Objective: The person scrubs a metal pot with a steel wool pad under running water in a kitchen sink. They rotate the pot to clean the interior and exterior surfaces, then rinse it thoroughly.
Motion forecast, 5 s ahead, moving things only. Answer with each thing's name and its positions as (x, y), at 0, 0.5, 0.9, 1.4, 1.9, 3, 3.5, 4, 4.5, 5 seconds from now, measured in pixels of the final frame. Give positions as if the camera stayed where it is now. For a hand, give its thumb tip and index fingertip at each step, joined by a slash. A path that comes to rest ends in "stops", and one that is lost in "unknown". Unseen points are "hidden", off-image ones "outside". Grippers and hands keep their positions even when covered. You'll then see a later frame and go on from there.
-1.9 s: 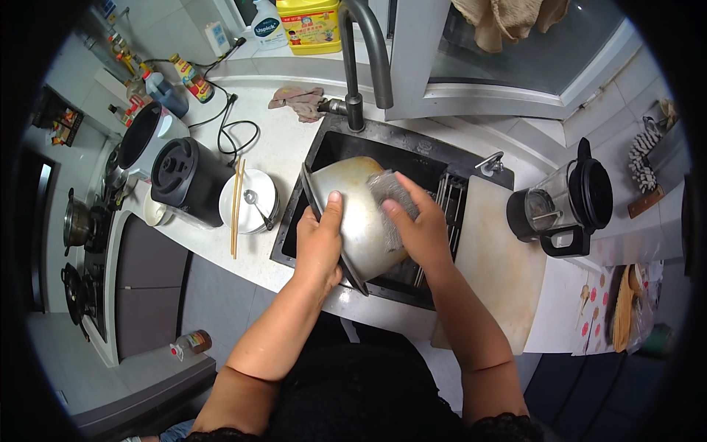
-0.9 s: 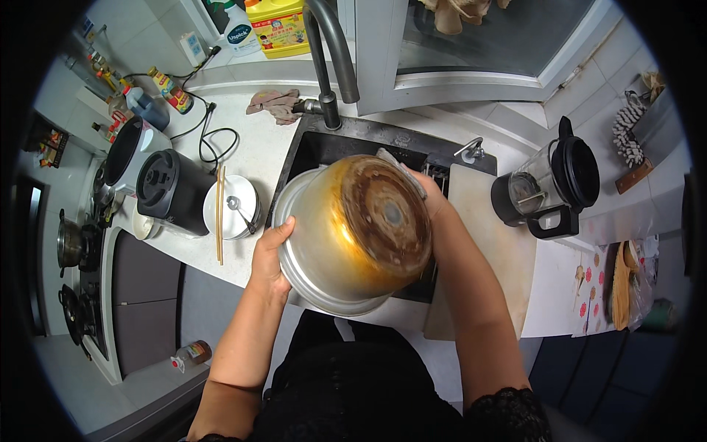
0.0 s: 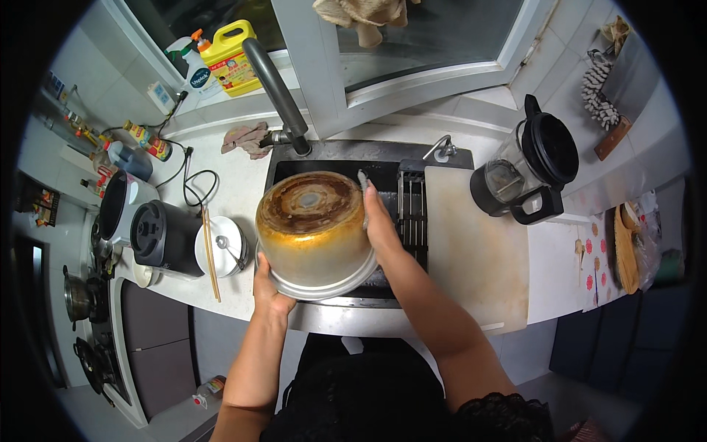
metal pot with scorched bottom: (316, 234) (315, 230) (314, 234) (308, 236) (317, 246) (338, 254) (337, 255) (341, 253) (346, 256) (346, 268)
gray steel scouring pad: (363, 188) (339, 196) (334, 192) (353, 193) (378, 203) (328, 236) (324, 245) (364, 194) (361, 192) (299, 218)
left hand: (259, 253)/(281, 244) (282, 252)/(302, 244) (285, 249)/(304, 243) (267, 244)/(288, 229) (265, 243)/(280, 236) (281, 225)/(295, 251) (277, 216)/(299, 244) (264, 232)/(294, 246) (268, 221)/(300, 242) (266, 208)/(302, 230)
right hand: (363, 195)/(363, 185) (337, 217)/(343, 187) (340, 213)/(339, 184) (351, 182)/(343, 168) (382, 198)/(371, 182) (300, 218)/(303, 201) (286, 227)/(292, 213) (343, 185)/(355, 183) (337, 188)/(350, 182) (299, 217)/(306, 200)

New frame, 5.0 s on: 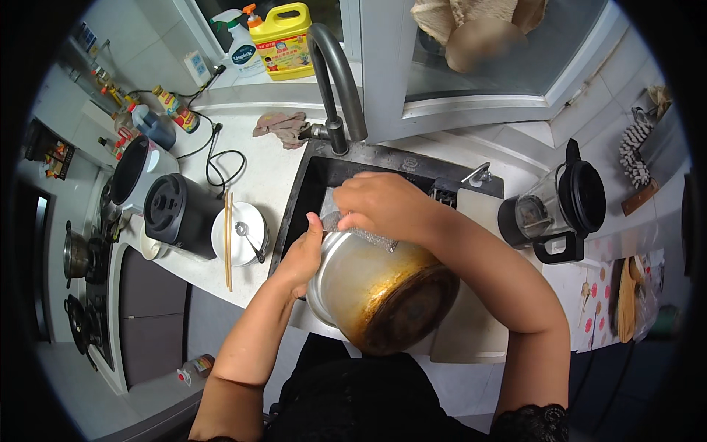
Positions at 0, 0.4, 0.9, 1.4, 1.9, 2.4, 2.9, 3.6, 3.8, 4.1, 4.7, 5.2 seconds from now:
metal pot with scorched bottom: (379, 282) (381, 284) (360, 281) (372, 281) (374, 281) (379, 281) (379, 288) (374, 291) (367, 283) (373, 291) (376, 289) (361, 278)
gray steel scouring pad: (345, 224) (354, 222) (381, 198) (365, 206) (355, 230) (352, 226) (335, 218) (357, 237) (380, 220) (361, 249) (383, 234) (398, 221)
left hand: (310, 207)/(337, 233) (330, 226)/(345, 243) (309, 233)/(317, 249) (324, 229)/(330, 247) (333, 229)/(337, 246) (336, 226)/(342, 242) (336, 228)/(341, 245) (340, 237)/(340, 244) (300, 210)/(327, 240) (303, 208)/(336, 233) (300, 211)/(335, 239) (291, 215)/(319, 244)
right hand: (345, 224)/(355, 207) (360, 226)/(362, 216) (381, 197)/(372, 177) (368, 216)/(363, 197) (352, 223)/(353, 207) (347, 219)/(349, 208) (351, 222)/(351, 208) (346, 225)/(350, 211) (367, 211)/(373, 200) (345, 233)/(342, 228) (358, 223)/(361, 215) (367, 212)/(379, 201)

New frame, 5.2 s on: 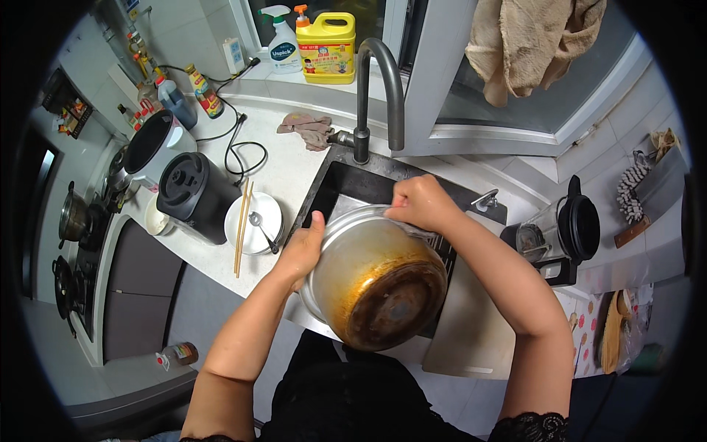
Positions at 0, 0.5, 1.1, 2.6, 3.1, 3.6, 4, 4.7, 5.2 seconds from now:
metal pot with scorched bottom: (373, 278) (378, 279) (389, 285) (378, 251) (375, 261) (385, 273) (386, 287) stops
gray steel scouring pad: (414, 230) (402, 227) (387, 243) (406, 224) (387, 241) (405, 215) (410, 232) (413, 246) (393, 247)
left hand: (318, 210)/(335, 242) (319, 217)/(337, 249) (338, 221)/(348, 247) (321, 222)/(329, 246) (332, 229)/(338, 250) (320, 204)/(341, 236) (335, 212)/(348, 247) (344, 217)/(352, 251) (341, 219)/(349, 254)
right hand: (387, 218)/(399, 210) (381, 216)/(393, 208) (363, 226)/(373, 215) (380, 202)/(385, 195) (375, 210)/(381, 206) (386, 204)/(394, 197) (384, 219)/(388, 210) (384, 231)/(388, 224) (378, 229)/(385, 225)

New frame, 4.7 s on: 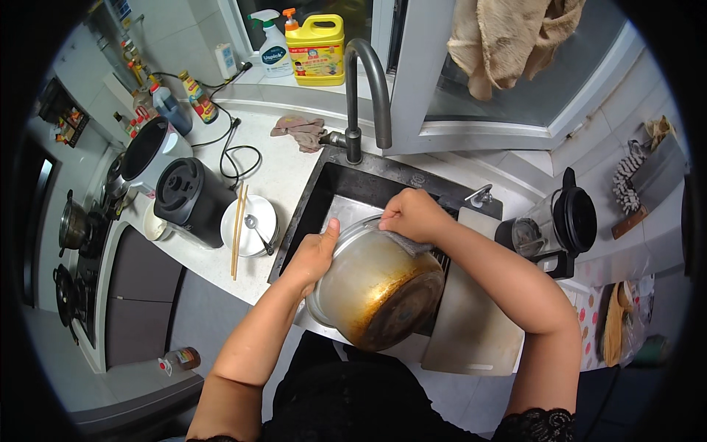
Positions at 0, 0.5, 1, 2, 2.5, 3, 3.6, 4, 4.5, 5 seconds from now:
gray steel scouring pad: (407, 243) (386, 245) (357, 235) (376, 237) (390, 220) (388, 226) (386, 223) (361, 211) (378, 212) (397, 221)
left hand: (337, 217)/(346, 250) (333, 219)/(344, 253) (335, 214)/(347, 251) (335, 220)/(345, 253) (311, 214)/(332, 244) (292, 212)/(345, 243) (284, 213)/(339, 244) (301, 216)/(325, 238) (321, 237)/(327, 249) (311, 245)/(322, 256)
right hand: (377, 230)/(382, 222) (370, 227)/(378, 223) (355, 239)/(351, 222) (369, 236)/(367, 219) (386, 220)/(390, 211) (376, 226)/(377, 213) (375, 225)/(376, 213) (367, 221)/(374, 214) (374, 214)/(378, 203) (394, 231)/(400, 224)

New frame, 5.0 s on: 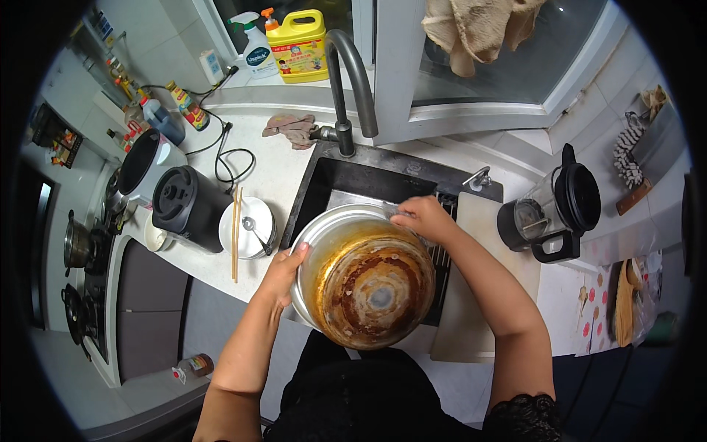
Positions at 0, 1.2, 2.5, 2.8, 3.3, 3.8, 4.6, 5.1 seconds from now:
metal pot with scorched bottom: (365, 276) (362, 248) (365, 251) (366, 253) (369, 248) (362, 250) (354, 226) (349, 231)
gray steel scouring pad: (393, 211) (353, 209) (352, 222) (356, 225) (366, 212) (349, 233) (356, 224) (349, 221)
left hand: (307, 242)/(320, 252) (329, 236)/(330, 257) (332, 253)/(329, 268) (333, 256)/(330, 270) (332, 257)/(327, 269) (330, 253)/(328, 265) (317, 237)/(318, 254) (312, 242)/(318, 261)
right hand: (391, 221)/(397, 214) (356, 219)/(354, 200) (366, 216)/(359, 214) (372, 217)/(362, 215) (381, 214)/(369, 208) (370, 226)/(355, 220) (347, 255)/(337, 237) (351, 247)/(340, 223)

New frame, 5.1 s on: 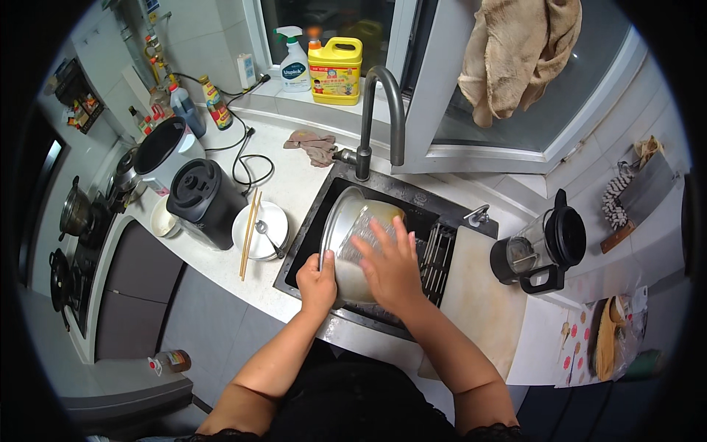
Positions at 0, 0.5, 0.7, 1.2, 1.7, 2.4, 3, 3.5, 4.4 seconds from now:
metal pot with scorched bottom: (362, 245) (353, 248) (352, 253) (356, 243) (359, 249) (375, 273) (385, 285) (379, 288) (383, 273)
gray steel scouring pad: (367, 235) (369, 214) (347, 243) (373, 234) (387, 213) (375, 238) (374, 236) (399, 249) (406, 225)
left hand: (328, 251)/(330, 270) (316, 242)/(326, 257) (313, 242)/(326, 249) (305, 237)/(316, 238) (307, 248)/(324, 249) (325, 251)/(336, 260) (341, 257)/(346, 268) (350, 260)/(343, 264) (355, 256)/(337, 261)
right hand: (365, 259)/(359, 236) (365, 243)/(365, 216) (350, 267)/(346, 240) (371, 262)/(375, 231) (372, 249)/(379, 214) (377, 245)/(373, 230) (384, 236)/(377, 216) (410, 245)/(412, 236) (414, 228)/(417, 212)

